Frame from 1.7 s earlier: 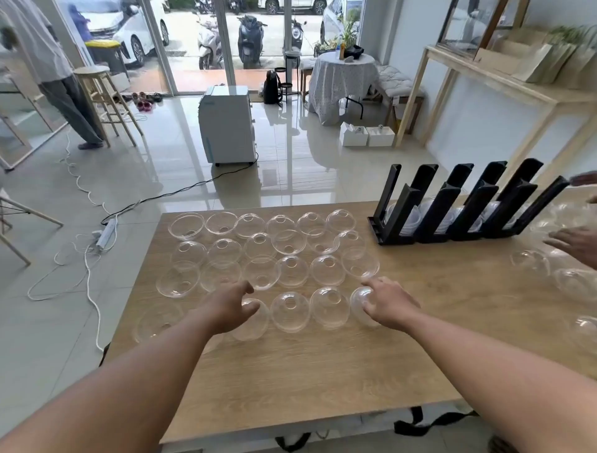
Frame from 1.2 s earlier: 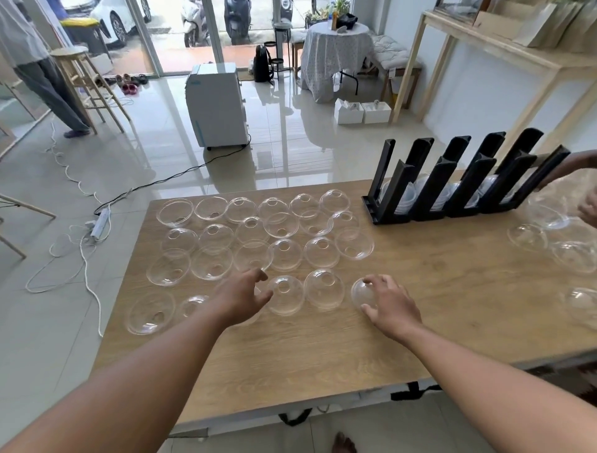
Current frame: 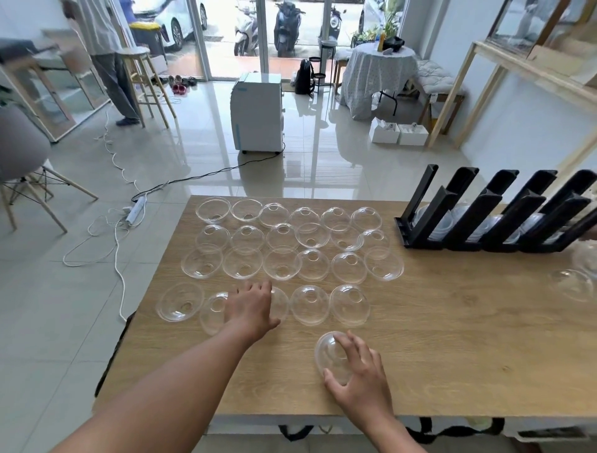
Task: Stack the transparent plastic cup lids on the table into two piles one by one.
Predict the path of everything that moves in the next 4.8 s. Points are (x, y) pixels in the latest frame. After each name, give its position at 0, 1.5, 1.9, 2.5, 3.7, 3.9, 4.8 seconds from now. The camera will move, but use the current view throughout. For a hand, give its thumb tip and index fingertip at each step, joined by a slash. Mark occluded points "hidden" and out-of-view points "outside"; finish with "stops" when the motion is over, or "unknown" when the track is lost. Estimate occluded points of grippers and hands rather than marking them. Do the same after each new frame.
clear plastic dome lid: (269, 305) (259, 351) (260, 354) (263, 353) (266, 347) (266, 347) hidden
clear plastic dome lid: (350, 305) (350, 305) (350, 305) (356, 302) (326, 350) stops
clear plastic dome lid: (310, 305) (310, 305) (310, 305) (310, 305) (310, 305) (310, 305) (263, 354)
left hand: (280, 318)/(267, 286) (279, 364)/(253, 328) (280, 369)/(250, 331) (277, 375)/(246, 328) (287, 343)/(258, 313) (316, 312)/(294, 284) (280, 368)/(253, 334)
right hand: (325, 373)/(333, 335) (313, 365)/(328, 328) (312, 367)/(328, 330) (344, 308)/(371, 284) (314, 371)/(333, 330) stops

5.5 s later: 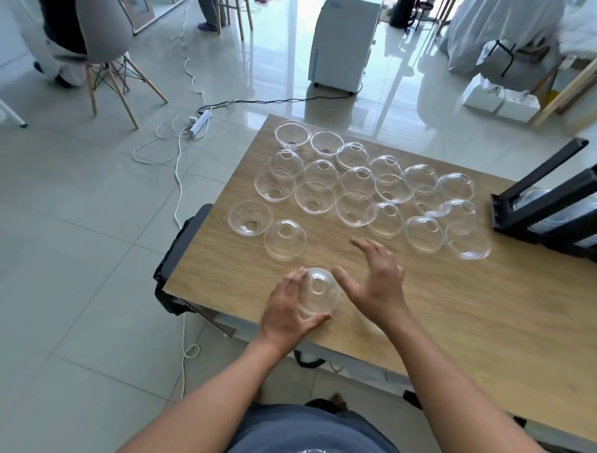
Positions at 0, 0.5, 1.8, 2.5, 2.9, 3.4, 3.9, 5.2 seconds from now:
clear plastic dome lid: (317, 290) (313, 293) (323, 277) (331, 266) (329, 265) (329, 265) hidden hidden
clear plastic dome lid: (285, 239) (284, 238) (384, 289) (385, 283) (383, 283) (378, 280) (380, 279) (383, 277)
clear plastic dome lid: (250, 217) (250, 217) (250, 217) (250, 217) (256, 220) (262, 220) (339, 258) (334, 267)
left hand: (332, 314)/(303, 271) (328, 302)/(301, 267) (340, 295)/(309, 258) (350, 285)/(310, 244) (274, 235)/(247, 201) (287, 226)/(262, 195) (361, 281)/(329, 237) (351, 284)/(330, 243)
right hand: (332, 269)/(350, 241) (272, 254)/(293, 214) (369, 305)/(399, 271) (372, 297)/(397, 262) (368, 296)/(397, 264) (363, 292)/(394, 262) (364, 295)/(397, 262) (363, 287)/(404, 257)

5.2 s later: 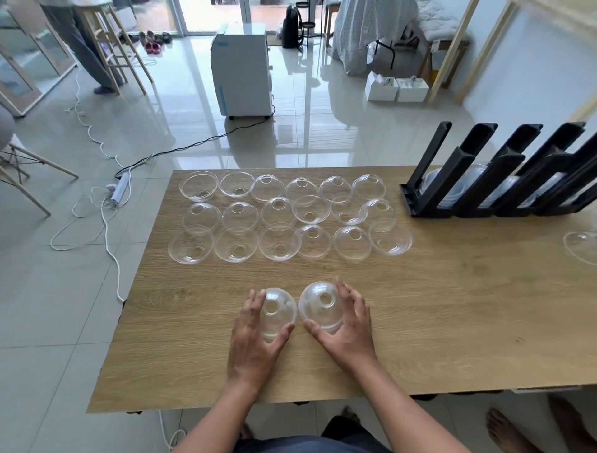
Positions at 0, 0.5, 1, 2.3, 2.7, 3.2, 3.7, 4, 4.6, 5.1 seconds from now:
clear plastic dome lid: (390, 237) (388, 236) (386, 230) (329, 310) stops
clear plastic dome lid: (280, 243) (280, 243) (280, 243) (280, 243) (280, 243) (280, 243) (287, 241) (272, 256) (262, 320) (265, 319)
left hand: (292, 325)/(262, 289) (295, 326)/(261, 288) (293, 326)/(260, 297) (292, 327)/(259, 296) (291, 328)/(259, 296) (297, 264)/(265, 235) (298, 265)/(295, 212) (293, 277)/(257, 241) (283, 340)/(243, 303) (284, 343)/(247, 301)
right hand: (306, 323)/(336, 277) (366, 246)/(397, 206) (372, 245)/(388, 207) (315, 332)/(340, 280) (320, 326)/(336, 280) (319, 330)/(341, 284) (322, 332)/(342, 288) (322, 332)/(343, 286) (320, 331)/(342, 288) (319, 329)/(344, 283)

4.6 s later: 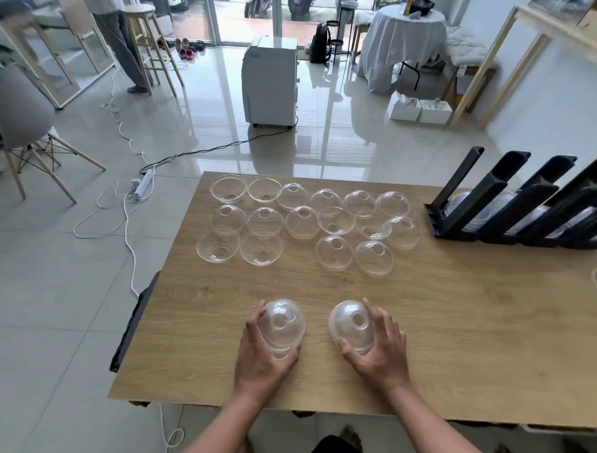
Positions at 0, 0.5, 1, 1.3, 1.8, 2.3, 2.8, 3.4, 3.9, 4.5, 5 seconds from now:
clear plastic dome lid: (374, 258) (374, 258) (372, 254) (381, 259) (352, 322) stops
clear plastic dome lid: (261, 248) (261, 248) (261, 248) (261, 248) (261, 248) (261, 248) (263, 247) (279, 256) (283, 322) (286, 324) (291, 325)
left hand: (302, 348)/(264, 307) (301, 351)/(269, 305) (300, 351)/(268, 305) (301, 350)/(268, 305) (301, 353)/(270, 307) (309, 353)/(271, 305) (284, 262)/(263, 216) (302, 288)/(271, 235) (307, 344)/(265, 308) (305, 349)/(263, 306) (310, 343)/(271, 303)
right hand: (339, 342)/(362, 302) (338, 340)/(365, 297) (357, 262)/(383, 240) (369, 264)/(394, 247) (342, 338)/(359, 301) (344, 336)/(362, 299) (342, 336)/(361, 299) (342, 335)/(362, 299) (341, 334)/(363, 298) (340, 335)/(363, 297) (335, 338)/(363, 299)

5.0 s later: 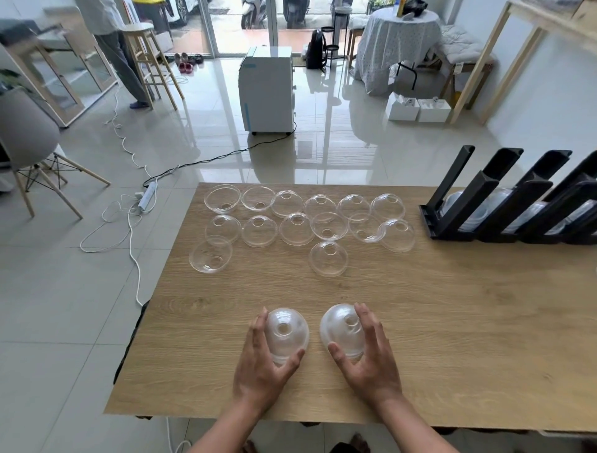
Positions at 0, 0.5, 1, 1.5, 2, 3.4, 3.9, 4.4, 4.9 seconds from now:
clear plastic dome lid: (328, 258) (328, 258) (328, 258) (327, 257) (330, 259) (337, 330) stops
left hand: (304, 352)/(265, 312) (303, 351)/(266, 312) (306, 357)/(265, 310) (308, 359)/(266, 311) (309, 361)/(267, 311) (306, 360)/(265, 311) (303, 361)/(265, 313) (239, 277)/(205, 261) (240, 272)/(212, 233)
right hand: (330, 346)/(358, 304) (330, 347)/(360, 306) (350, 323)/(382, 289) (311, 262)/(343, 235) (318, 265)/(346, 245) (326, 345)/(357, 308) (328, 349)/(357, 310) stops

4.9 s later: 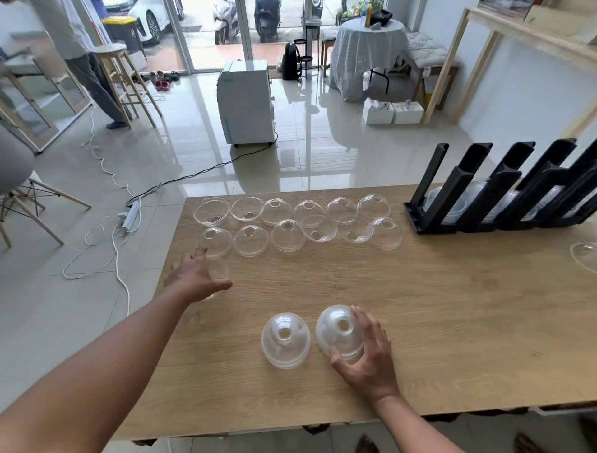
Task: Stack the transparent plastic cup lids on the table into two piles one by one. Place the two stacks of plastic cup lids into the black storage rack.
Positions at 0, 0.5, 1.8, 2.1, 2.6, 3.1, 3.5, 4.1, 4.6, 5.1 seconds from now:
clear plastic dome lid: (340, 331) (340, 331) (339, 331) (339, 330) (341, 330) (361, 328) (366, 330) (376, 318) (377, 316) (416, 246)
clear plastic dome lid: (207, 277) (268, 311) (288, 340) (287, 339) (283, 339) (283, 339) (283, 339) (283, 339) (283, 339) hidden
left hand: (235, 283)/(204, 246) (291, 344)/(247, 298) (310, 364)/(280, 313) (310, 359)/(277, 313) (326, 383)/(298, 327) (358, 360)/(336, 303) (363, 362)/(340, 305) (378, 348)/(356, 293) (379, 345)/(365, 285) (407, 289)/(401, 232)
right hand: (332, 352)/(351, 310) (332, 352)/(352, 311) (328, 350)/(353, 307) (328, 351)/(352, 308) (329, 352)/(354, 307) (351, 348)/(366, 301) (358, 353)/(370, 300) (376, 345)/(384, 294) (371, 346)/(390, 297) (408, 278)/(438, 230)

